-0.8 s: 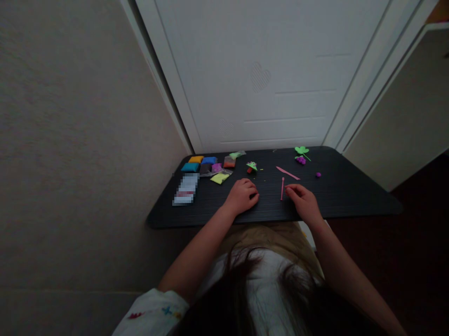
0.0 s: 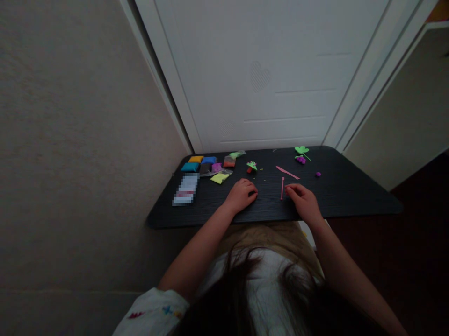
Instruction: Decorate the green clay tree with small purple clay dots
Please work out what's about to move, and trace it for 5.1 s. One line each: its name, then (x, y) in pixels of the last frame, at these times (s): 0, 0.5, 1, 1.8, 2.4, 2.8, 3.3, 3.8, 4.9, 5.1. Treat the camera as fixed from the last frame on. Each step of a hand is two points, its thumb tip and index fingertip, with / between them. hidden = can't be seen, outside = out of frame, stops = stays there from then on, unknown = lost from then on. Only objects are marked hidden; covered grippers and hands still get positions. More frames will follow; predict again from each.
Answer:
small yellow clay piece: (261, 169) (261, 169) (261, 169) (261, 169) (261, 169) (261, 169) (261, 169) (261, 169) (290, 211) (295, 218)
tiny purple clay dot: hidden hidden hidden (268, 185) (288, 211) (266, 182) hidden hidden hidden hidden
left hand: (256, 195)/(258, 194) (256, 192)/(258, 192) (257, 192)/(257, 192) (266, 190)/(265, 185) (284, 221)/(298, 203) (264, 187)/(266, 183) (259, 191)/(260, 190) (255, 189)/(257, 188) (278, 220)/(286, 208) (280, 223)/(288, 216)
right hand: (289, 189)/(285, 189) (289, 189)/(285, 189) (289, 189)/(285, 189) (289, 189)/(285, 189) (289, 189)/(286, 190) (289, 189)/(285, 189) (289, 188)/(285, 188) (267, 170)/(268, 169) (288, 217)/(288, 207) (290, 222)/(290, 211)

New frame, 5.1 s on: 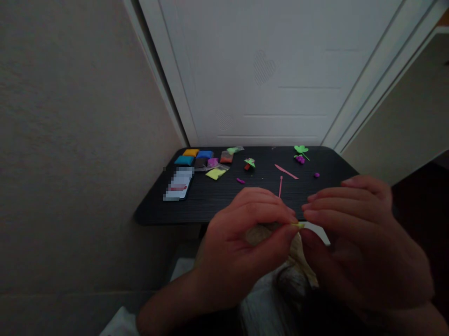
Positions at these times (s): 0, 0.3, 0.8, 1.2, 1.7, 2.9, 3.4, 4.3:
small yellow clay piece: (301, 225) (297, 226) (302, 228) (307, 230) (284, 182) hidden hidden hidden
tiny yellow clay bit: hidden hidden (269, 212) (284, 222) hidden hidden hidden (255, 181)
left hand: (289, 233)/(302, 228) (288, 231)/(295, 230) (271, 216)/(276, 218) (282, 225)/(292, 223) (247, 174)/(247, 174) (271, 184)/(272, 184) (271, 187)/(271, 187) (256, 180)/(253, 179)

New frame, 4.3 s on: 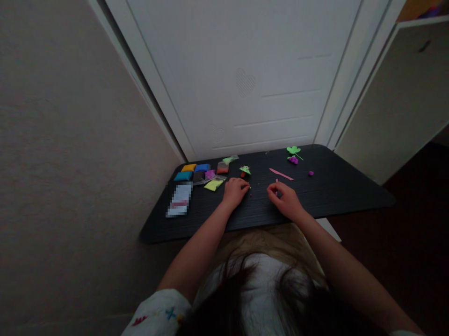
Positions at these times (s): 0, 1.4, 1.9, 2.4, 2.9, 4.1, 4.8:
left hand: (250, 187)/(248, 186) (250, 186)/(247, 185) (249, 186)/(246, 185) (249, 185)/(246, 185) (248, 185)/(246, 185) (249, 196)/(248, 194) (250, 195)/(250, 195)
right hand: (271, 192)/(268, 193) (273, 189)/(270, 183) (270, 190)/(266, 189) (269, 191)/(268, 192) (268, 192)/(269, 194) (264, 196)/(267, 196) (269, 197)/(263, 196)

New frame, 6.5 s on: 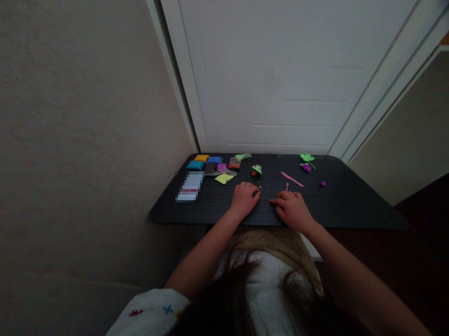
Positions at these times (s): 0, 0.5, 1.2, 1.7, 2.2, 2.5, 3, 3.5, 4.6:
right hand: (278, 207)/(272, 203) (277, 208)/(271, 205) (276, 208)/(271, 207) (279, 206)/(274, 206) (277, 210)/(274, 209) (279, 209)/(276, 209) (278, 211)/(276, 212) (282, 208)/(278, 210) (279, 205)/(278, 206)

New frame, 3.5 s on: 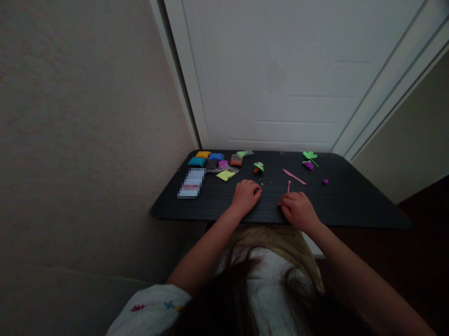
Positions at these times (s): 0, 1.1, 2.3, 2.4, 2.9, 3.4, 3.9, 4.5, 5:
right hand: (284, 205)/(280, 207) (281, 202)/(279, 203) (280, 203)/(277, 202) (281, 202)/(278, 202) (283, 199)/(280, 200) (285, 198)/(282, 197) (286, 196)/(283, 196) (269, 192)/(265, 190) (269, 195)/(264, 193)

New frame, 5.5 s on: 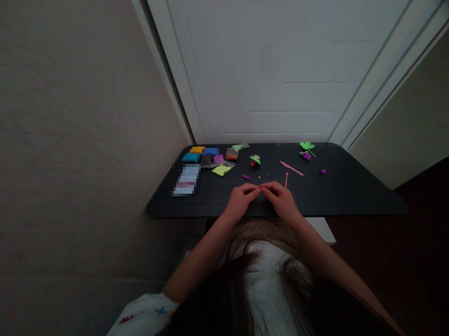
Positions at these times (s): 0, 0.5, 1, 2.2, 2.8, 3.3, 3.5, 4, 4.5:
right hand: (265, 190)/(260, 188) (267, 187)/(265, 186) (268, 186)/(265, 188) (268, 188)/(271, 183) (266, 190)/(270, 193) (265, 192)/(272, 195) (265, 191)/(271, 195) (267, 189)/(272, 195) (271, 184)/(269, 195)

